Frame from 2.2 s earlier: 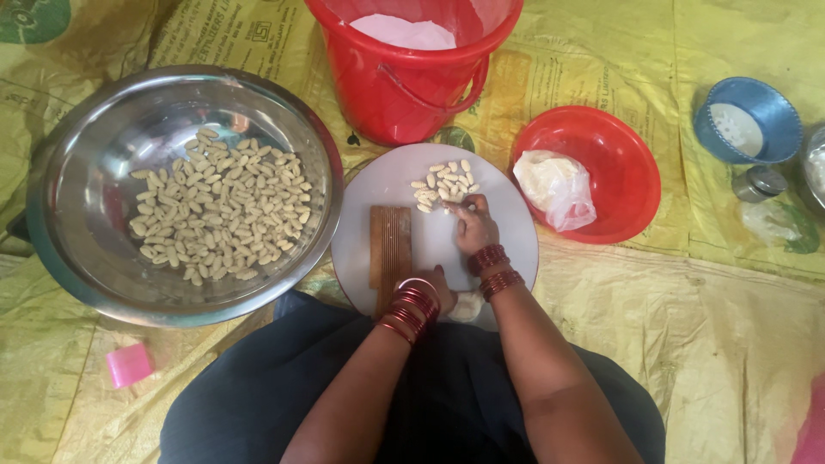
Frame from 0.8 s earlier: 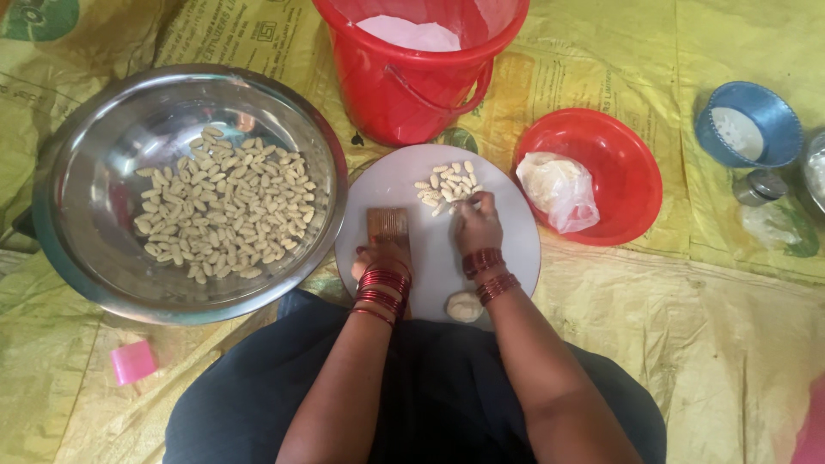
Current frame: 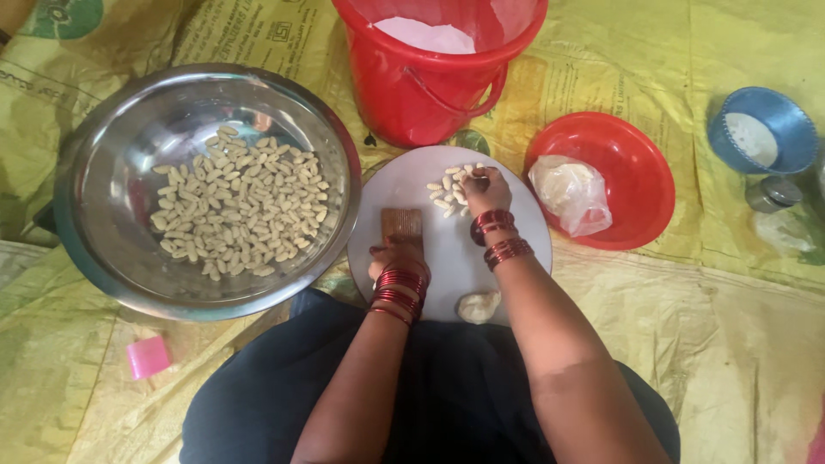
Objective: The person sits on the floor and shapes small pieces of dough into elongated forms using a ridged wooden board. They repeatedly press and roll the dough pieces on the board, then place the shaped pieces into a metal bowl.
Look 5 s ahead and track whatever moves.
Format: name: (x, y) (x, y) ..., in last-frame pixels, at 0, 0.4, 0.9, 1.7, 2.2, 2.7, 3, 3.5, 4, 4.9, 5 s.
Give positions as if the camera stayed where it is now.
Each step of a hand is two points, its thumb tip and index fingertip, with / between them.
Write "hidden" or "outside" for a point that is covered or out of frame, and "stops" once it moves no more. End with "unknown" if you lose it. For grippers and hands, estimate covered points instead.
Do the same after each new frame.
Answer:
elongated strip of dough: (375, 269) (375, 271) (373, 270) (374, 270) (373, 269) (372, 270) (374, 271) (371, 262) (411, 241) (453, 249) (450, 249)
left hand: (412, 259)/(386, 242) (413, 259)/(388, 250) (410, 261)/(388, 248) (414, 264)/(387, 242) (411, 261)/(383, 236) (397, 238)/(379, 256) (414, 265)/(387, 239) (424, 234)/(407, 243) (368, 204)/(387, 188) (435, 223)/(419, 193) (472, 254)/(464, 215)
right hand: (465, 175)/(473, 173) (448, 204)/(430, 197) (454, 202)/(433, 198) (466, 209)/(445, 197) (493, 220)/(479, 219) (484, 222)/(466, 204) (488, 217)/(483, 185) (498, 213)/(492, 195) (426, 231)/(402, 229) (482, 232)/(449, 221) (506, 208)/(472, 200)

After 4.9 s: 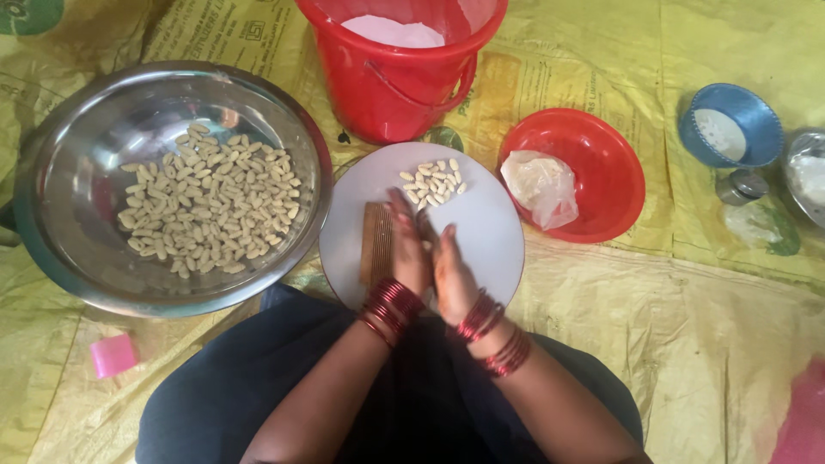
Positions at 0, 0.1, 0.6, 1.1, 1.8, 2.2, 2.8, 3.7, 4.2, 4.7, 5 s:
elongated strip of dough: (427, 246) (423, 246) (407, 244) (413, 240) (397, 270) (420, 237) (412, 232) (411, 230) (410, 228) (407, 222) (405, 218)
small dough ball: hidden hidden hidden hidden hidden (444, 233) (414, 247) hidden hidden (408, 246) (402, 242)
left hand: (407, 220)/(393, 190) (443, 251)/(438, 212) (388, 212)/(375, 187) (398, 211)/(392, 197) (432, 232)/(434, 242) (436, 242)/(431, 245) (387, 205)/(418, 208) (375, 208)/(429, 203) (357, 200)/(416, 194) (361, 205)/(417, 198) (355, 200)/(394, 194)
right hand: (455, 229)/(424, 218) (479, 204)/(447, 197) (441, 235)/(405, 218) (430, 238)/(408, 218) (436, 241)/(433, 231) (442, 237)/(439, 231) (420, 250)/(418, 243) (426, 267)/(415, 206) (419, 302)/(393, 240) (423, 274)/(415, 217) (414, 250)/(408, 224)

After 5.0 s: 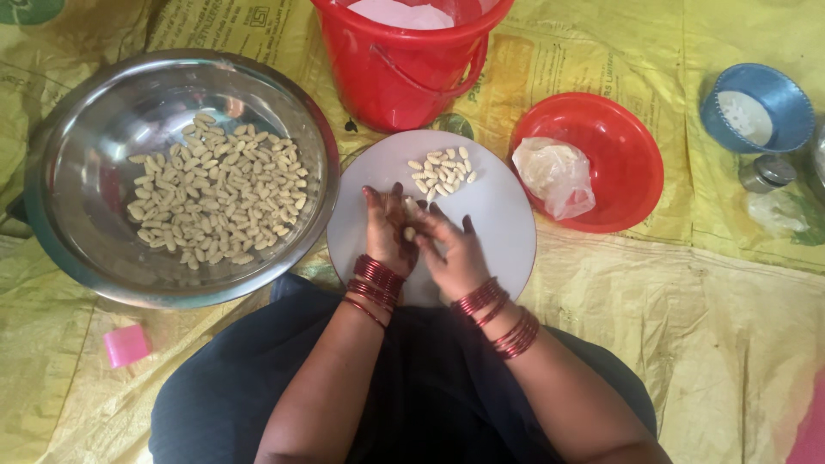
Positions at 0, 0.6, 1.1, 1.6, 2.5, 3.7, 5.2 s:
elongated strip of dough: (412, 209) (400, 239) (401, 271) (406, 265) (409, 245) (415, 249) (405, 268)
small dough ball: (410, 233) (498, 220) stops
left hand: (361, 190)/(402, 184) (395, 188)/(407, 187) (432, 222)/(431, 231) (435, 228)/(434, 229) (414, 199)/(421, 206) (391, 190)/(429, 193) (437, 226)/(447, 231)
right hand: (421, 242)/(415, 215) (450, 246)/(456, 245) (440, 233)/(439, 219) (433, 235)/(432, 219) (476, 214)/(479, 211) (436, 236)/(432, 215) (472, 209)/(462, 210)

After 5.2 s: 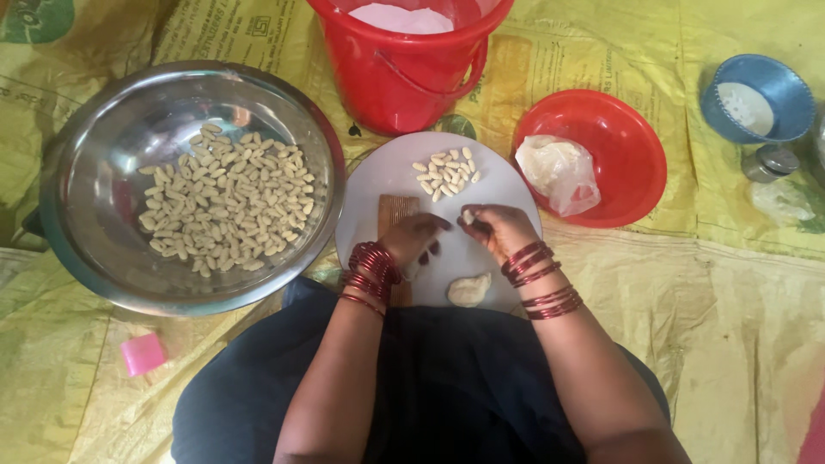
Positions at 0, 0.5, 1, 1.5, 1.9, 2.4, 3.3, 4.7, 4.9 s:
elongated strip of dough: (411, 268) (421, 214) (422, 223) (420, 232) (418, 239) (425, 229) (445, 234) hidden hidden
small dough ball: (468, 217) (404, 238) (412, 236) (419, 234) (440, 229) (468, 220) stops
small dough ball: hidden hidden hidden hidden hidden hidden hidden (455, 226) (432, 241)
left hand: (442, 225)/(452, 230) (354, 194)/(407, 178) (355, 196)/(409, 181) (368, 200)/(418, 188) (414, 202)/(408, 187) (432, 229)/(436, 227) (444, 237)/(446, 246) (447, 225)/(450, 233) (406, 203)/(423, 229)
right hand: (476, 207)/(467, 208) (428, 262)/(408, 242) (440, 283)/(409, 231) (447, 262)/(421, 204) (442, 229)/(447, 220) (502, 214)/(510, 212) (459, 229)/(452, 218) (466, 220)/(460, 214) (443, 239)/(434, 235)

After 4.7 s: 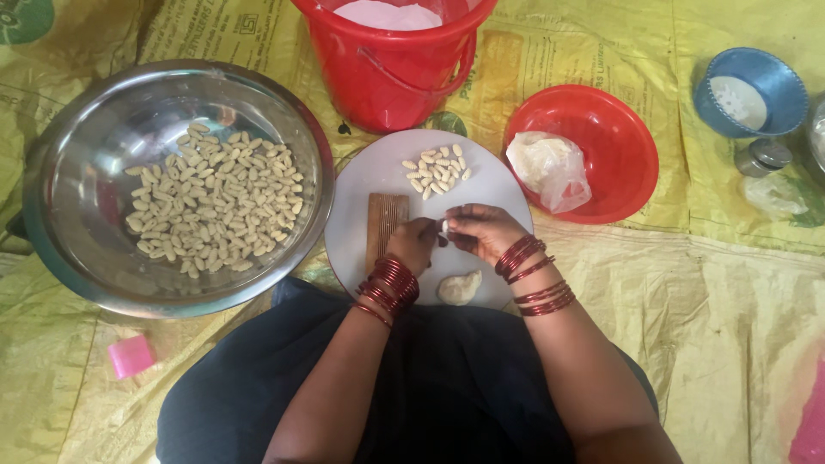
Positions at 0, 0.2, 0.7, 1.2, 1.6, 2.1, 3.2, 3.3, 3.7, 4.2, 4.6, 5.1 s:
elongated strip of dough: hidden hidden (410, 217) (420, 214) (412, 218) (402, 222) (420, 254) (421, 251) (425, 242) (409, 269) (421, 211) hidden
small dough ball: (445, 226) (421, 241) (389, 232) (399, 227) (406, 231) (448, 200) hidden hidden (469, 240) stops
small dough ball: hidden hidden hidden hidden hidden hidden hidden hidden hidden (472, 197) (413, 245) hidden
left hand: (436, 224)/(440, 232) (396, 203)/(414, 229) (347, 188)/(403, 183) (350, 181)/(414, 171) (354, 193)/(419, 183) (379, 185)/(393, 188) (439, 230)/(443, 224) (443, 227)/(448, 232) (436, 220)/(444, 228) (447, 246)/(449, 250) (369, 187)/(424, 184) (357, 196)/(413, 179)
right hand: (455, 219)/(450, 213) (431, 239)/(423, 235) (422, 268)/(398, 231) (431, 269)/(402, 212) (436, 262)/(404, 209) (451, 202)/(449, 200) (446, 238)/(441, 225) (451, 230)/(448, 221) (460, 227)/(450, 210) (461, 208)/(458, 200) (419, 247)/(414, 233) (428, 276)/(396, 221)

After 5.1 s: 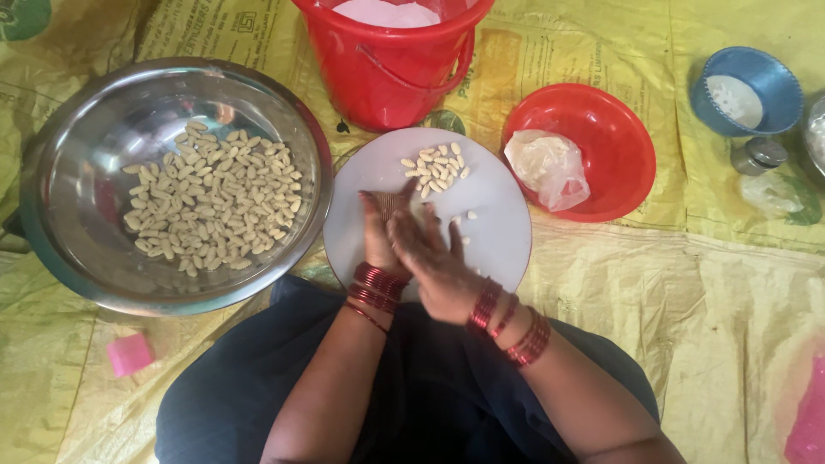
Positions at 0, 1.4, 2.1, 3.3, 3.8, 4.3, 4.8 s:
elongated strip of dough: hidden (407, 218) (421, 252) (460, 232) (417, 223) (403, 209) (409, 215)
small dough ball: hidden hidden hidden hidden (451, 214) (385, 241) hidden
left hand: (355, 197)/(411, 179) (420, 226)/(413, 217) (442, 229)/(445, 227) (456, 239)/(457, 225) (407, 193)/(429, 197) (331, 186)/(392, 167) (342, 188)/(394, 171)
right hand: (427, 277)/(394, 222) (483, 223)/(487, 209) (448, 238)/(441, 224) (466, 209)/(464, 202) (461, 215)/(458, 204) (423, 263)/(391, 231) (435, 287)/(395, 238)

